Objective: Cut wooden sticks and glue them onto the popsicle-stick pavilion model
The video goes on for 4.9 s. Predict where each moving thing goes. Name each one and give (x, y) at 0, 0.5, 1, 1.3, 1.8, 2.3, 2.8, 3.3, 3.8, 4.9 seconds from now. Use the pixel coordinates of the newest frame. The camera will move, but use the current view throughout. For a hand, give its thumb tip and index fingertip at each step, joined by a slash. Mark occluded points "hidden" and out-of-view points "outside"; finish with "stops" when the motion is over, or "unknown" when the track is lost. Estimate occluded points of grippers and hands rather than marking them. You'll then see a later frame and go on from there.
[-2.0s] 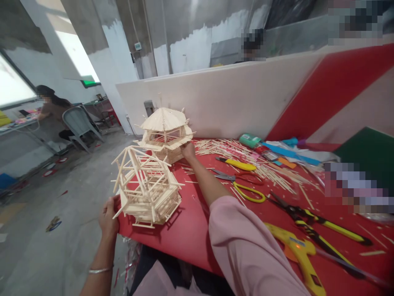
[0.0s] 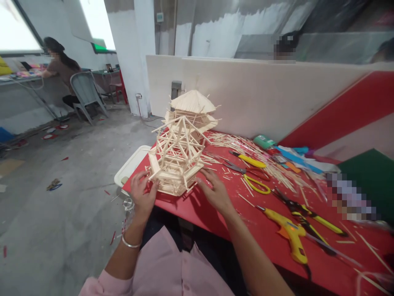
open-frame stick pavilion model: (178, 158) (179, 153) (180, 151) (179, 148) stops
yellow glue gun: (291, 231) (291, 231) (291, 231) (291, 231) (291, 231) (291, 231) (289, 227) (264, 213) (271, 215) (265, 200)
left hand: (156, 180)/(154, 176) (159, 177)/(157, 172) (158, 173)/(156, 168) (159, 192)/(161, 188) (226, 212)/(231, 205) (256, 235)/(261, 231) (225, 211)/(227, 212) (224, 211)/(226, 214) (224, 208)/(227, 211) (222, 192)/(219, 199)
right hand: (197, 179)/(195, 168) (196, 171)/(194, 162) (197, 172)/(195, 162) (219, 200)/(212, 197) (236, 211)/(232, 214) outside (290, 244)/(297, 239) (263, 234)/(270, 230) (273, 237)/(279, 233) (253, 201)/(251, 207)

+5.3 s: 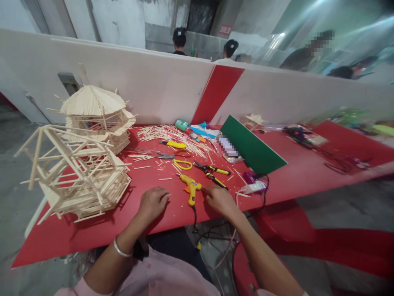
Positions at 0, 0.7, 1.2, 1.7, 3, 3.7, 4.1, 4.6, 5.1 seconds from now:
yellow glue gun: (191, 186) (191, 186) (191, 186) (191, 186) (248, 174) (280, 177) stops
yellow loop-handled scissors: (177, 161) (177, 160) (174, 146) (160, 141) stops
black and yellow snips: (209, 172) (209, 172) (209, 172) (209, 172) (209, 172) (209, 172) (202, 174) (181, 189) (181, 189)
left hand: (167, 193)/(170, 197) (151, 157)/(151, 154) (151, 158)/(150, 155) (151, 163)/(148, 154) (160, 169)/(162, 166) (177, 174)/(176, 175) (178, 167)/(179, 171) (155, 157)/(156, 156) (164, 160)/(166, 160)
right hand: (210, 191)/(203, 190) (182, 162)/(177, 156) (169, 146)/(170, 140) (163, 142)/(160, 137) (236, 198)/(235, 174) (214, 175)/(214, 163) (203, 177)/(207, 173) (184, 178)/(187, 178) (202, 148)/(202, 151)

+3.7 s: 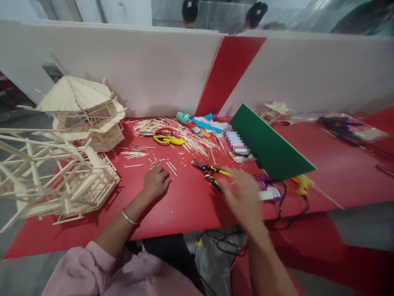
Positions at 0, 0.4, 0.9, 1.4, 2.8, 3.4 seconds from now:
black and yellow snips: (208, 172) (199, 176) (173, 193) stops
left hand: (169, 177)/(168, 177) (172, 168)/(173, 172) (145, 157)/(147, 156) (154, 160)/(157, 160) (142, 160)/(142, 154) (132, 160)/(112, 154)
right hand: (210, 180)/(211, 166) (199, 180)/(205, 176) (175, 182)/(180, 181) (201, 145)/(201, 148) unknown

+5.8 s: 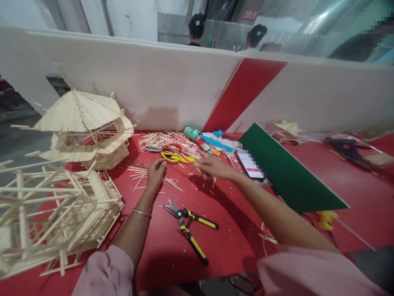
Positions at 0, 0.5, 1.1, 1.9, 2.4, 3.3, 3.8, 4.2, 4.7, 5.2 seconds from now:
yellow loop-handled scissors: (167, 155) (167, 155) (166, 154) (162, 139) stops
blue plastic strip: (217, 144) (217, 144) (217, 144) (217, 144) (217, 144) (217, 144) (212, 141) (208, 139) (203, 136) (215, 138)
right hand: (193, 165)/(204, 174) (207, 227)/(204, 231) (168, 156)/(168, 145) (165, 139)/(163, 133) (195, 141)/(200, 130) (196, 141)/(194, 130) unknown

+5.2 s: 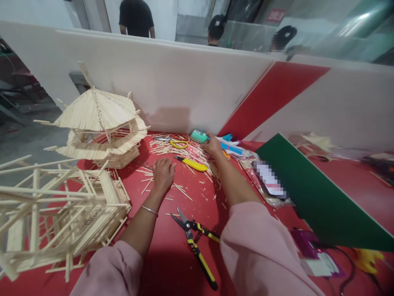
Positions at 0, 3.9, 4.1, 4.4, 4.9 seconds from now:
yellow utility knife: (194, 164) (192, 162) (212, 151) (246, 169) hidden
left hand: (173, 163)/(173, 161) (190, 171)/(190, 172) (199, 168)/(203, 163) (186, 170)/(186, 170) (155, 172)/(154, 169)
right hand: (202, 144)/(205, 134) (195, 167)/(196, 163) (212, 159)/(214, 156) (246, 176)/(252, 178) (233, 185)/(235, 182)

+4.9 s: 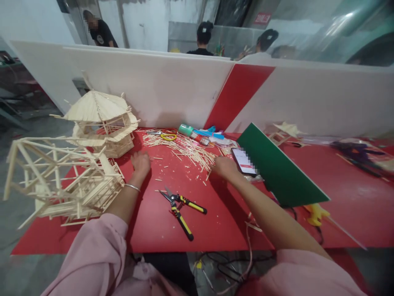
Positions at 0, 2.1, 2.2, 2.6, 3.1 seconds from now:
clear plastic ruler: hidden (159, 153) (163, 151) (143, 140) (139, 138)
left hand: (146, 159)/(146, 157) (140, 155)/(124, 149) unknown
right hand: (210, 165)/(214, 164) (173, 154)/(181, 155) (177, 153)/(185, 155) (147, 141)/(156, 144) (143, 135)/(146, 143)

